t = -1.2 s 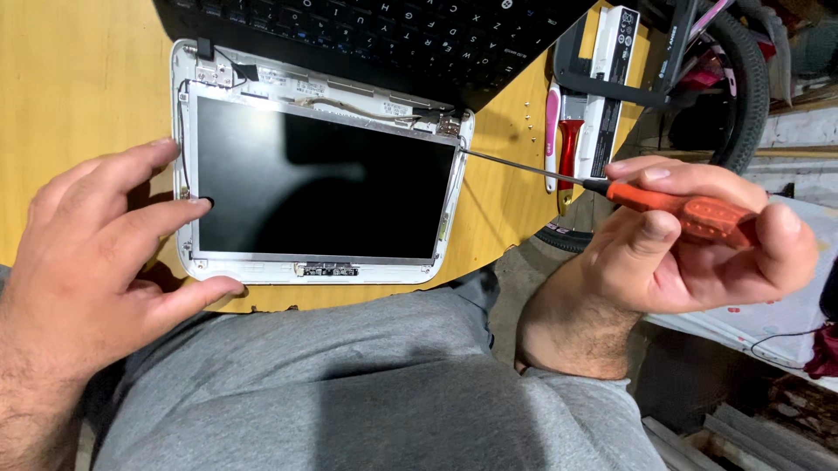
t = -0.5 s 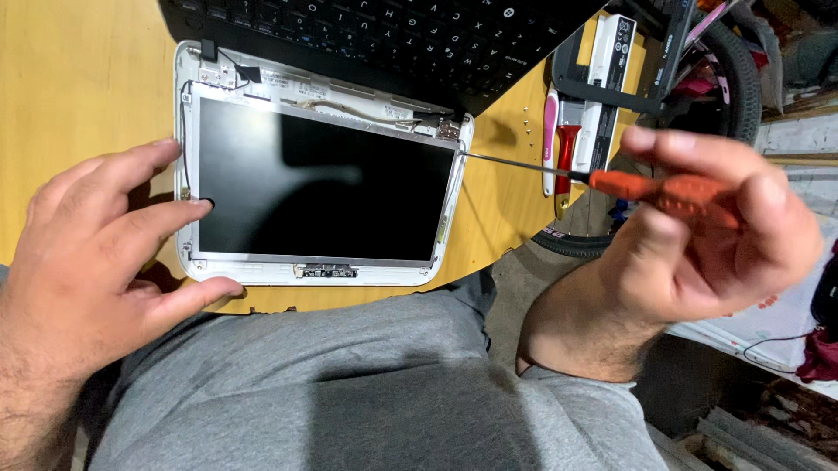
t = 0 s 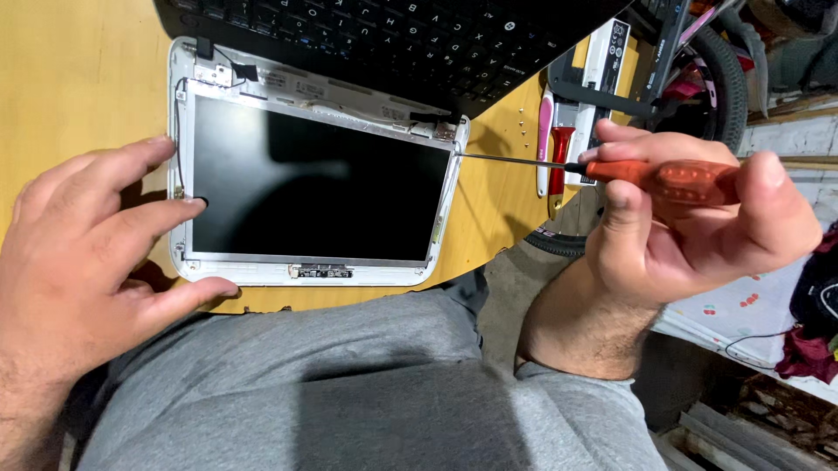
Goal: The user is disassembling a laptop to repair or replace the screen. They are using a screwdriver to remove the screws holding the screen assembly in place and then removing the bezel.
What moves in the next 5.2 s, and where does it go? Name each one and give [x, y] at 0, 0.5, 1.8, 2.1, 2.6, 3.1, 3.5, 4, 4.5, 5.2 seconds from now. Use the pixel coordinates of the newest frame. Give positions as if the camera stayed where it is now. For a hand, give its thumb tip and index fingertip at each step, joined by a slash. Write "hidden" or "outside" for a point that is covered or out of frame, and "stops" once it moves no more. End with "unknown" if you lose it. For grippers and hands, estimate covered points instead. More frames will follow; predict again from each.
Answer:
orange-handled screwdriver: [602, 170] [609, 164] [592, 185] [590, 175] [598, 173] [603, 301] [574, 328] [553, 337] [545, 339] [597, 310]
left hand: [238, 290]/[194, 204] [237, 289]/[195, 205] [240, 288]/[195, 208] [241, 287]/[197, 208] [238, 288]/[193, 204] [224, 292]/[188, 198] [218, 288]/[184, 198] [223, 286]/[182, 196] [216, 288]/[179, 191] [189, 289]/[155, 253]
right hand: [634, 179]/[765, 175] [629, 180]/[774, 169] [612, 195]/[734, 201] [616, 181]/[730, 185] [625, 186]/[745, 187] [618, 320]/[749, 349] [590, 355]/[677, 376] [552, 361]/[648, 393] [534, 348]/[628, 384] [655, 345]/[625, 310]

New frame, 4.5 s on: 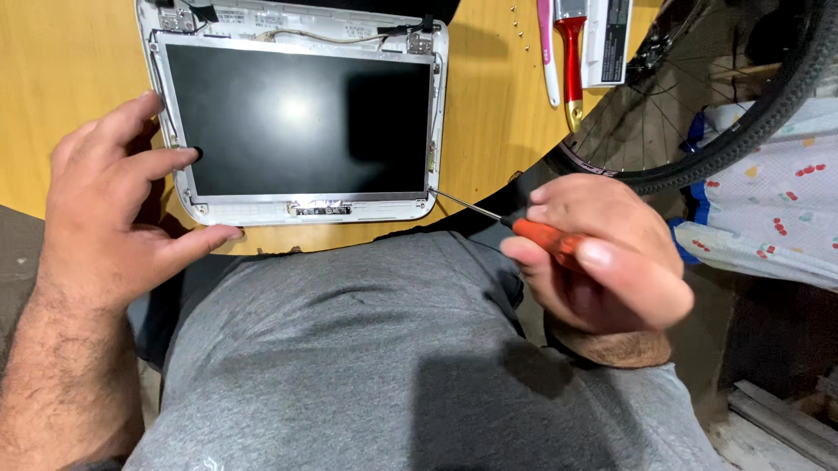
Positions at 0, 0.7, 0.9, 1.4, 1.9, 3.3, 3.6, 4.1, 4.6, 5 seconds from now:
orange-handled screwdriver: [524, 228] [625, 218] [631, 219] [631, 202] [567, 190] [465, 136] stops
white laptop with exposed screen: [296, 59] [250, 72] [244, 61] [244, 55] [307, 31] [283, 18] [280, 8] stops
left hand: [240, 235]/[191, 150] [210, 232]/[178, 203] [209, 229]/[179, 203] [197, 188]/[151, 109] [205, 122]/[152, 51] [138, 84]/[114, 41] [165, 108]/[155, 72] [163, 108]/[155, 75] [161, 104]/[155, 82] [159, 103]/[154, 82]
right hand: [515, 242]/[597, 247] [690, 239]/[661, 213] [691, 246]/[673, 218] [678, 241]/[705, 227] [571, 241]/[600, 236] [464, 193]/[484, 140] [466, 176]/[485, 133] outside outside outside

